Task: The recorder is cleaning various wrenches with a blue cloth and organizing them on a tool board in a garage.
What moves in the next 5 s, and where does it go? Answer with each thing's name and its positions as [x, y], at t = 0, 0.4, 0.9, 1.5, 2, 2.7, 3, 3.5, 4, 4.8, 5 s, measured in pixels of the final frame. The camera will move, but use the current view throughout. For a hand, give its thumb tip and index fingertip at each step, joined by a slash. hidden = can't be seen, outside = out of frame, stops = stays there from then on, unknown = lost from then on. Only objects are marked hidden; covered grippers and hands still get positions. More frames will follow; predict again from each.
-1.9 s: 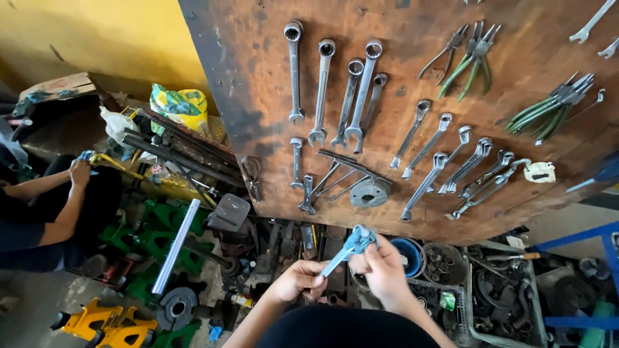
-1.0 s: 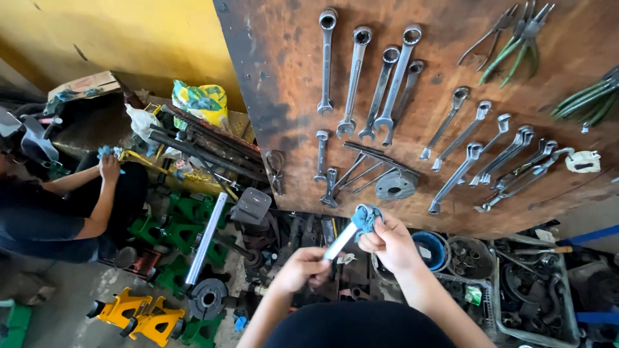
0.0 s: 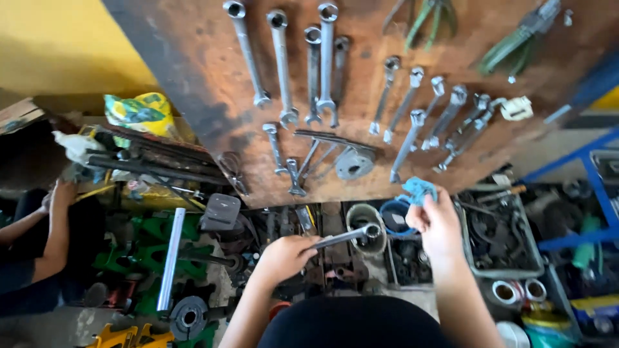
blue cleaning cloth: [418, 190] [427, 208] [442, 234] [476, 266] [457, 307] [484, 260] [439, 314] [449, 242] [468, 292] [484, 210] [460, 198]
large silver combination wrench: [335, 239] [359, 246] [400, 255] [443, 281] [449, 313] [450, 281] [427, 323] [429, 277] [453, 295] [462, 222] [427, 219]
left hand: [315, 252]/[319, 240] [334, 262]/[342, 244] [386, 273]/[388, 256] [428, 299]/[428, 280] [432, 316]/[435, 307] [438, 299]/[439, 281] [408, 326]/[412, 316] [426, 301]/[422, 282] [434, 299]/[438, 291] [436, 242]/[440, 225] [407, 241]/[408, 223]
right hand: [427, 196]/[418, 190] [451, 210]/[435, 199] [456, 269]/[444, 254] [489, 264]/[475, 261] [463, 296]/[464, 304] [501, 260]/[484, 248] [451, 301]/[446, 305] [467, 233]/[445, 238] [476, 281]/[465, 288] [500, 225]/[489, 211] [475, 206]/[458, 187]

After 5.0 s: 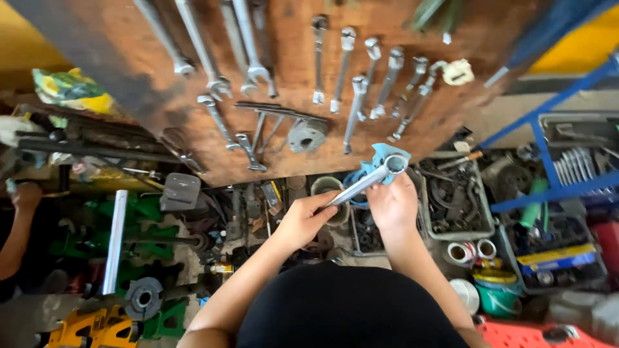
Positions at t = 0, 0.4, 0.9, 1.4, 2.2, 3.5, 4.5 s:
blue cleaning cloth: [383, 164] [314, 164] [284, 160] [273, 150] [264, 191] [342, 226] [392, 230]
large silver combination wrench: [357, 188] [296, 179] [272, 185] [269, 178] [271, 172] [323, 188] [377, 206]
left hand: [336, 211]/[340, 192] [282, 207]/[283, 188] [267, 206]/[263, 188] [264, 204]/[264, 189] [266, 211]/[261, 193] [313, 166]/[324, 164] [370, 186]/[379, 186]
right hand: [395, 171]/[382, 153] [325, 171]/[316, 163] [292, 157]/[281, 153] [281, 149]/[271, 144] [271, 184]/[260, 180] [347, 230]/[335, 227] [413, 240]/[398, 226]

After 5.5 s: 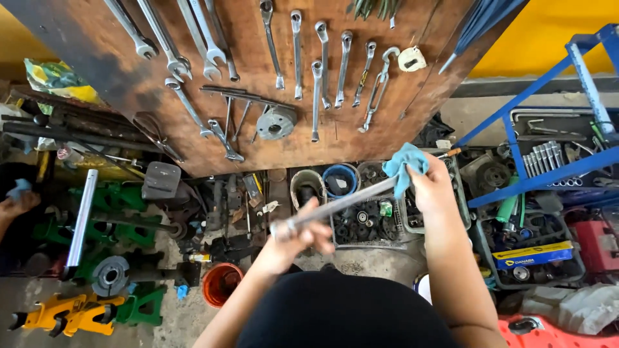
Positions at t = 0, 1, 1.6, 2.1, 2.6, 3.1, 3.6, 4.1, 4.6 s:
blue cleaning cloth: [404, 165] [376, 186] [391, 193] [388, 193] [376, 187] [340, 166] [292, 177] [237, 200] [236, 229]
large silver combination wrench: [346, 201] [344, 209] [356, 223] [354, 221] [339, 212] [308, 201] [249, 199] [207, 218] [225, 180]
left hand: [306, 231]/[316, 202] [331, 224]/[337, 243] [344, 238]/[347, 255] [338, 239]/[342, 258] [322, 229]/[326, 252] [288, 214]/[294, 242] [233, 212]/[234, 221] [198, 218]/[197, 218] [238, 197]/[239, 189]
right hand: [408, 165]/[399, 159] [381, 195]/[368, 179] [379, 197]/[380, 191] [373, 208]/[373, 200] [369, 196]/[366, 187] [333, 171]/[320, 161] [297, 177]/[285, 181] [244, 206]/[247, 207] [244, 210]/[240, 203]

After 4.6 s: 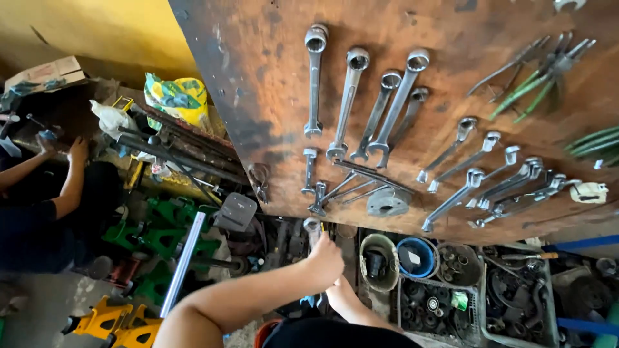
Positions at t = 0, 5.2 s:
blue cleaning cloth: [309, 301] [282, 198]
large silver combination wrench: [318, 253] [294, 48]
right hand: [321, 281]/[317, 271] [288, 199]/[280, 205]

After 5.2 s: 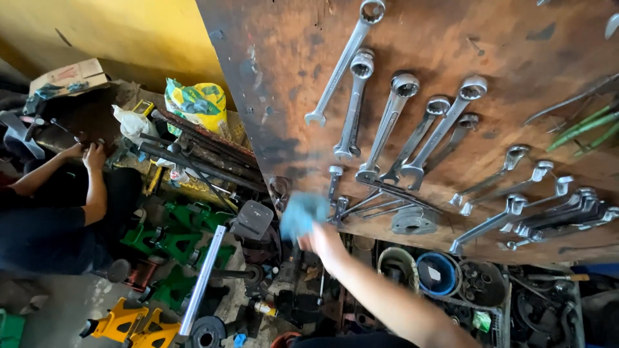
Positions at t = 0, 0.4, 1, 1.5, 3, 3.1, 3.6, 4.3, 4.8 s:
blue cleaning cloth: [303, 216] [355, 314] [413, 298] [459, 327] [379, 312] [380, 318] [387, 324] [400, 305] [392, 275]
long chrome combination wrench: [440, 131] [440, 131] [440, 131] [440, 131] [440, 131] [417, 115] [415, 117] [416, 218] [349, 318]
right hand: [310, 217]/[301, 222] [362, 313]/[354, 307] [443, 324]/[404, 283] [530, 346]/[487, 306] [387, 319]/[381, 311] [389, 325]/[384, 317] [392, 332]/[392, 327] [421, 304]/[415, 291] [405, 282]/[409, 259]

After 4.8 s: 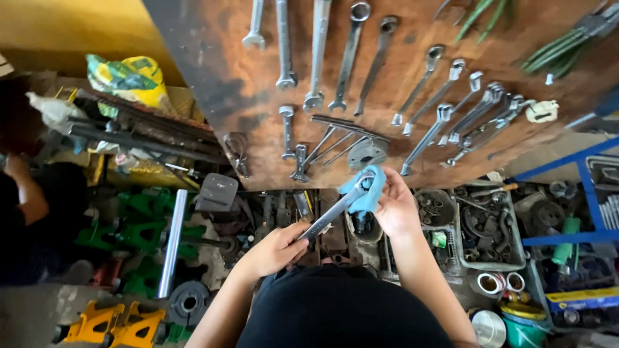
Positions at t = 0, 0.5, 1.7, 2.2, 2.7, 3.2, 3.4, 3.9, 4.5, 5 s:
blue cleaning cloth: [366, 189] [369, 215] [501, 320] [479, 313] [450, 317] [411, 321] [400, 325] [396, 334] [389, 319] [444, 269]
long chrome combination wrench: [335, 210] [327, 244] [466, 339] outside outside outside outside outside [354, 342] [414, 289]
left hand: [305, 242]/[315, 234] [300, 272]/[309, 259] [426, 338]/[422, 342] outside outside outside outside outside outside/[339, 347] [386, 290]/[380, 298]
right hand: [378, 192]/[377, 173] [376, 209]/[365, 205] [509, 313]/[506, 310] [483, 305]/[481, 305] [461, 309]/[456, 305] [419, 310]/[413, 312] [401, 311]/[397, 316] [406, 323]/[402, 327] [395, 309]/[396, 310] [452, 257]/[452, 258]

